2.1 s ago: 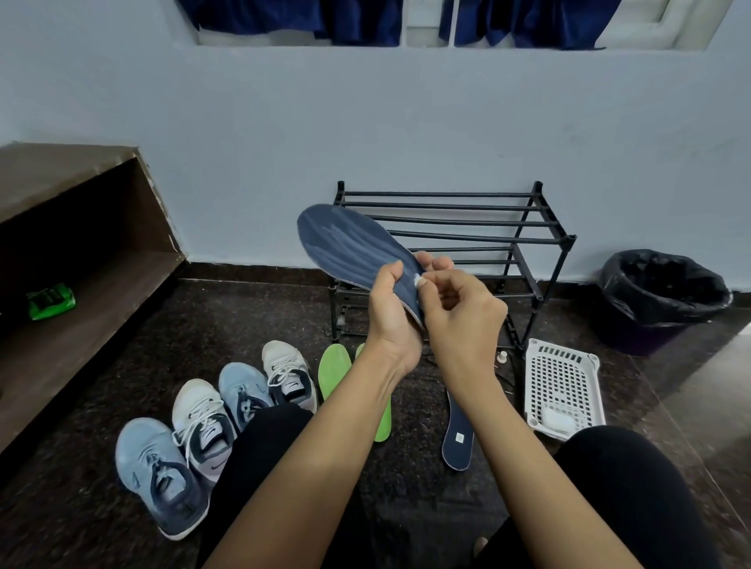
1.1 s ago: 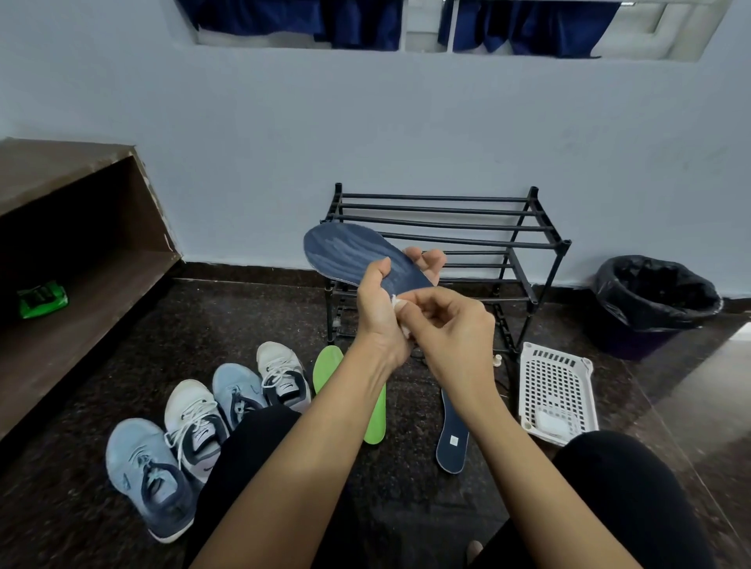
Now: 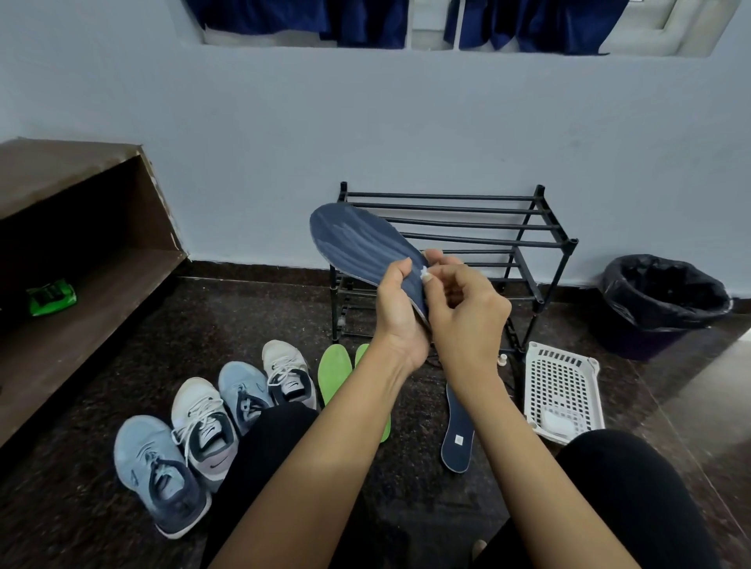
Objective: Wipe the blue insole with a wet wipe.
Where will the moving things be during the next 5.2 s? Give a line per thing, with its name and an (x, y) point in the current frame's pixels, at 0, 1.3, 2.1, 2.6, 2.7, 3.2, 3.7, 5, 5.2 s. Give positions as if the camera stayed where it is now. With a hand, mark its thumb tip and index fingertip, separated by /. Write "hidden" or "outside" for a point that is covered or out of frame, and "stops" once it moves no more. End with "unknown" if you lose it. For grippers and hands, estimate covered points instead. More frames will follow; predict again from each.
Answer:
dark blue insole: (387, 257) (390, 255) (397, 253) (399, 267) (400, 266) (381, 270) (394, 268) (400, 269) (387, 265)
small white wet wipe: (425, 273) (402, 295) (428, 270) (422, 280) (419, 276) (419, 292) (418, 290) (428, 282) (421, 288)
left hand: (410, 264)/(441, 259) (402, 258)/(434, 255) (410, 263)/(444, 256) (401, 257)/(436, 251) (400, 256)/(435, 252) (377, 248)/(411, 239) (394, 253)/(427, 246) (397, 252)/(432, 245) (380, 230)/(422, 226)
right hand: (432, 276)/(429, 275) (411, 301)/(405, 294) (436, 272)/(437, 271) (428, 280)/(432, 280) (427, 276)/(430, 276) (425, 288)/(423, 290) (424, 289)/(424, 287) (433, 282)/(432, 283) (427, 288)/(424, 288)

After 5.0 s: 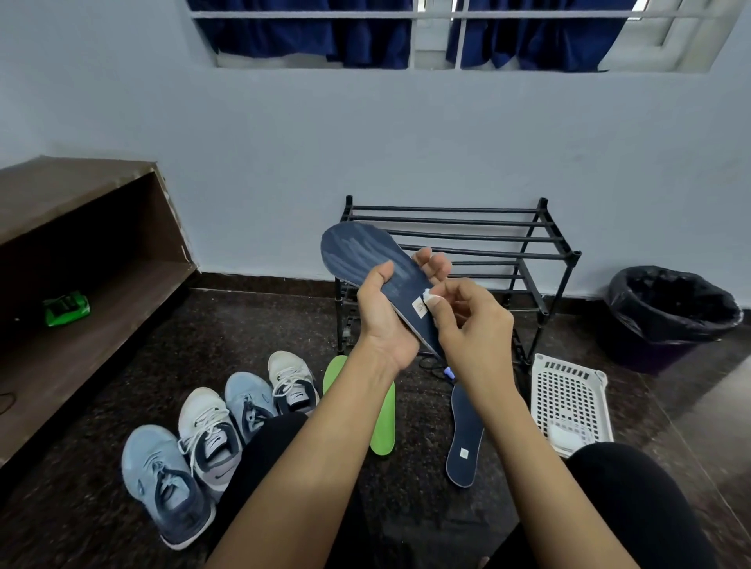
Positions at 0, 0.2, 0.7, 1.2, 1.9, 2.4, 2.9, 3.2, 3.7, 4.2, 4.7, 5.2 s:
dark blue insole: (400, 282) (387, 278) (378, 269) (400, 263) (401, 266) (399, 269) (395, 282) (402, 277) (402, 285) (406, 273) (401, 275) (408, 280)
small white wet wipe: (427, 294) (420, 301) (414, 301) (413, 299) (419, 294) (409, 307) (404, 316) (417, 302) (405, 319) (426, 291) (400, 312) (416, 297)
left hand: (397, 265)/(431, 259) (380, 245)/(422, 241) (376, 234)/(408, 229) (407, 254)/(436, 256) (403, 258)/(434, 258) (400, 259)/(429, 259) (390, 258)/(425, 262) (402, 262)/(432, 266) (395, 256)/(433, 264) (410, 270)/(441, 271) (400, 258)/(434, 260) (408, 265)/(436, 267)
right hand: (432, 295)/(431, 295) (426, 300)/(424, 300) (420, 305)/(415, 302) (418, 297)/(418, 299) (424, 293)/(424, 293) (414, 305)/(414, 306) (407, 319)/(403, 315) (422, 300)/(424, 301) (409, 322)/(405, 318) (436, 289)/(435, 292) (406, 314)/(404, 311) (420, 300)/(417, 303)

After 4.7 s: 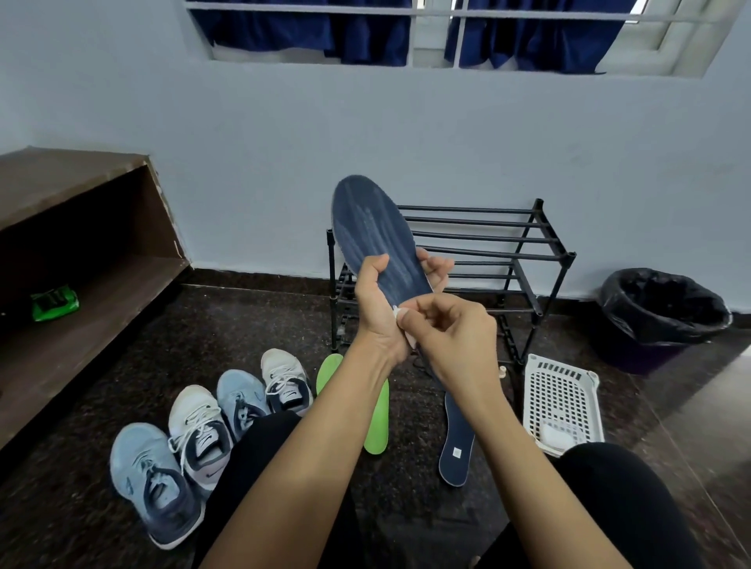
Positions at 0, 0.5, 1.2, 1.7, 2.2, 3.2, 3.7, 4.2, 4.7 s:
dark blue insole: (398, 273) (404, 279) (405, 277) (396, 274) (389, 282) (382, 278) (391, 278) (383, 280) (397, 284)
small white wet wipe: (397, 311) (412, 297) (426, 288) (405, 304) (398, 313) (392, 312) (419, 289) (397, 312) (422, 308)
left hand: (397, 256)/(431, 259) (405, 264)/(433, 266) (411, 272)/(437, 270) (395, 259)/(423, 261) (384, 258)/(416, 261) (372, 250)/(405, 252) (390, 263)/(418, 262) (372, 249)/(406, 251) (375, 234)/(424, 233)
right hand: (402, 313)/(400, 311) (416, 299)/(413, 302) (434, 288)/(433, 288) (411, 304)/(410, 305) (404, 316)/(400, 314) (397, 314)/(394, 314) (423, 285)/(427, 291) (401, 315)/(399, 315) (427, 306)/(427, 311)

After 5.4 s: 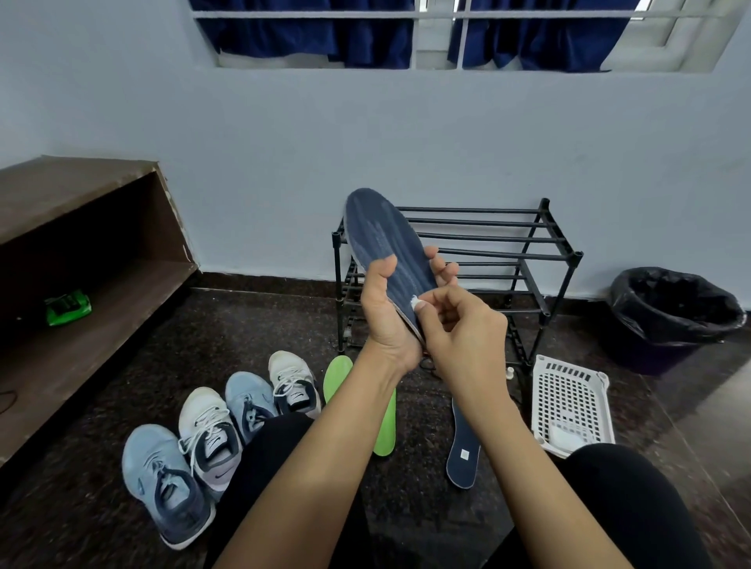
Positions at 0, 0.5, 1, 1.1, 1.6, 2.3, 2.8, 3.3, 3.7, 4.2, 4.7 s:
small white wet wipe: (415, 302) (413, 305) (420, 315) (413, 306) (421, 291) (414, 301) (401, 314) (425, 291) (404, 315) (429, 287) (403, 309)
left hand: (414, 257)/(446, 254) (419, 264)/(445, 258) (414, 258)/(441, 253) (417, 261)/(443, 259) (412, 263)/(442, 262) (409, 259)/(438, 259) (391, 254)/(428, 257) (411, 267)/(440, 264) (396, 251)/(435, 255) (402, 265)/(437, 263) (386, 251)/(427, 251)
right hand: (420, 300)/(420, 304) (418, 302)/(419, 306) (424, 312)/(422, 315) (416, 306)/(414, 307) (428, 289)/(428, 294) (420, 299)/(420, 303) (405, 316)/(402, 315) (430, 291)/(431, 295) (410, 317)/(405, 315) (437, 285)/(436, 288) (409, 309)/(408, 310)

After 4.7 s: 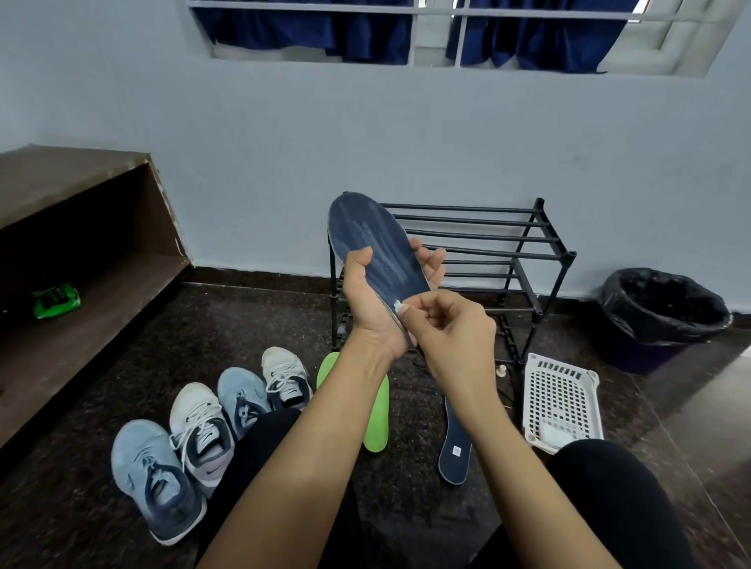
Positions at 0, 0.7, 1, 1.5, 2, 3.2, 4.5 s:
dark blue insole: (392, 280) (396, 284) (402, 280) (398, 289) (415, 277) (391, 281) (398, 281)
small white wet wipe: (399, 305) (402, 307) (411, 296) (396, 305) (429, 285) (391, 310) (396, 307)
left hand: (383, 247)/(424, 248) (393, 248)/(426, 250) (404, 258)/(431, 256) (389, 252)/(428, 254) (420, 266)/(449, 267) (381, 234)/(421, 244) (397, 241)/(436, 244)
right hand: (405, 305)/(404, 307) (403, 308)/(404, 311) (415, 293)/(418, 297) (396, 308)/(396, 308) (436, 287)/(433, 291) (398, 312)/(394, 310) (403, 309)/(398, 306)

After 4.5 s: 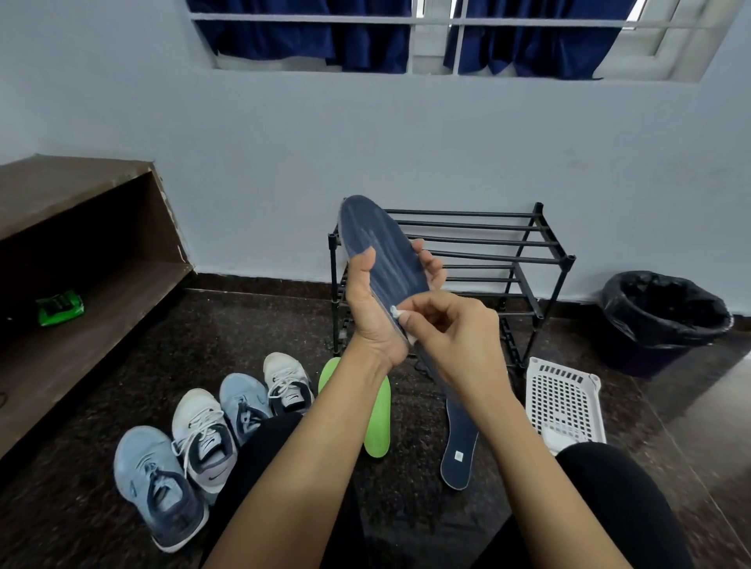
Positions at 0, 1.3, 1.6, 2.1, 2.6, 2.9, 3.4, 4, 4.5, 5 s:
dark blue insole: (397, 286) (410, 277) (400, 279) (401, 279) (399, 280) (389, 282) (390, 281) (395, 292) (390, 286) (395, 283)
small white wet wipe: (395, 312) (402, 302) (391, 310) (393, 304) (403, 295) (388, 310) (393, 299) (392, 308) (400, 294) (408, 290)
left hand: (395, 247)/(435, 249) (413, 261)/(447, 265) (407, 249)/(439, 254) (406, 258)/(436, 260) (405, 258)/(436, 259) (388, 245)/(421, 249) (363, 239)/(415, 234) (385, 246)/(424, 249) (382, 253)/(418, 255) (393, 255)/(424, 255)
right hand: (403, 314)/(397, 311) (407, 303)/(404, 297) (397, 313)/(394, 307) (401, 306)/(396, 302) (407, 295)/(406, 293) (395, 311)/(392, 305) (398, 299)/(397, 295) (398, 310)/(395, 306) (403, 294)/(402, 290) (412, 289)/(412, 286)

